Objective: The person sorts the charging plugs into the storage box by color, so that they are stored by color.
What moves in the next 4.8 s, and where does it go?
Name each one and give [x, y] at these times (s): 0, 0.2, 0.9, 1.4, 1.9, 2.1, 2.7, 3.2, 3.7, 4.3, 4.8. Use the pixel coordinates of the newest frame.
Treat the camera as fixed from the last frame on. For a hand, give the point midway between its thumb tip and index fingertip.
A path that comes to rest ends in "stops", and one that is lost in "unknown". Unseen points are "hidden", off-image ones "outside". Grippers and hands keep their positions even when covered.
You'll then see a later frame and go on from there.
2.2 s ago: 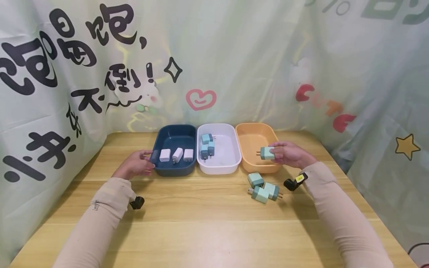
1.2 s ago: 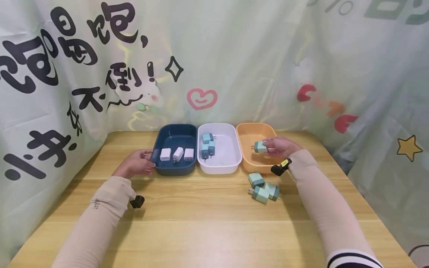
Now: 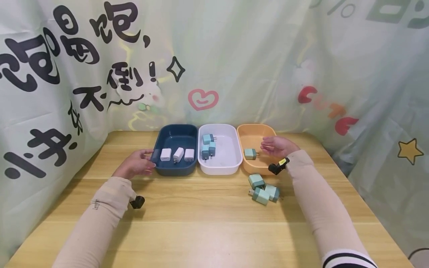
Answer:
green charging plug: [272, 193] [272, 193] [272, 193] [272, 193] [272, 193] [272, 193] [272, 193] [275, 189] [274, 182] [270, 173] [266, 165]
right hand: [267, 140] [268, 140] [278, 149] [280, 167] [278, 182] [277, 187] [274, 192] [276, 185] [276, 178] [272, 169] [268, 160]

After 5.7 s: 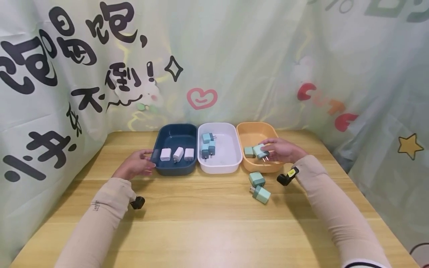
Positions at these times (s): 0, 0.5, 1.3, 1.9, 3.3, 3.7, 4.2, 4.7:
green charging plug: [261, 151] [259, 147] [258, 142] [256, 142] [246, 137] stops
right hand: [264, 147] [262, 143] [262, 138] [264, 137] [274, 150] [273, 164] [268, 178] [263, 187]

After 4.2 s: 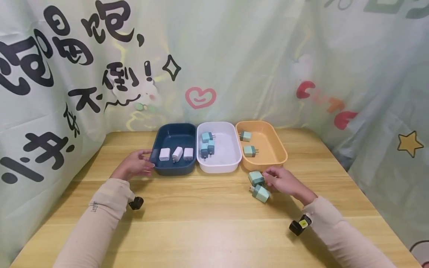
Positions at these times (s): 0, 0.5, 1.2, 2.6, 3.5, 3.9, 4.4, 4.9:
green charging plug: [261, 194] [261, 193] [261, 193] [263, 161] [259, 147] [259, 144] [261, 141] [257, 144]
right hand: [267, 177] [263, 187] [261, 191] [266, 157] [263, 141] [262, 139] [265, 136] [268, 135]

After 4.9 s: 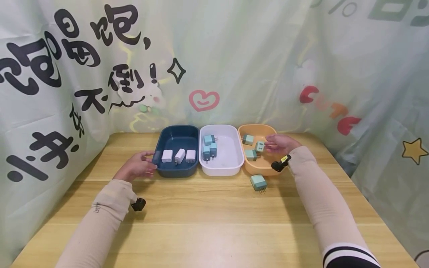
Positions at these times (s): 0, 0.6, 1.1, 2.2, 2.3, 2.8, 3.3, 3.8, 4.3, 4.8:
right hand: [270, 138] [273, 140] [276, 146] [266, 181] [265, 181] [263, 185] [261, 189] [263, 190] [263, 182] [263, 173]

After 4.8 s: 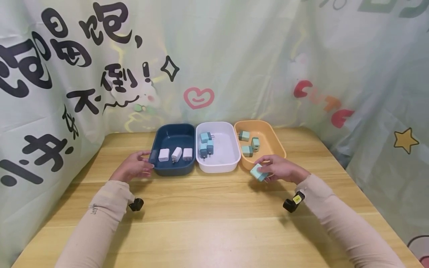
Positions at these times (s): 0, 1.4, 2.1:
green charging plug: [259, 172] [258, 149] [249, 157]
right hand: [260, 168] [261, 145] [264, 142]

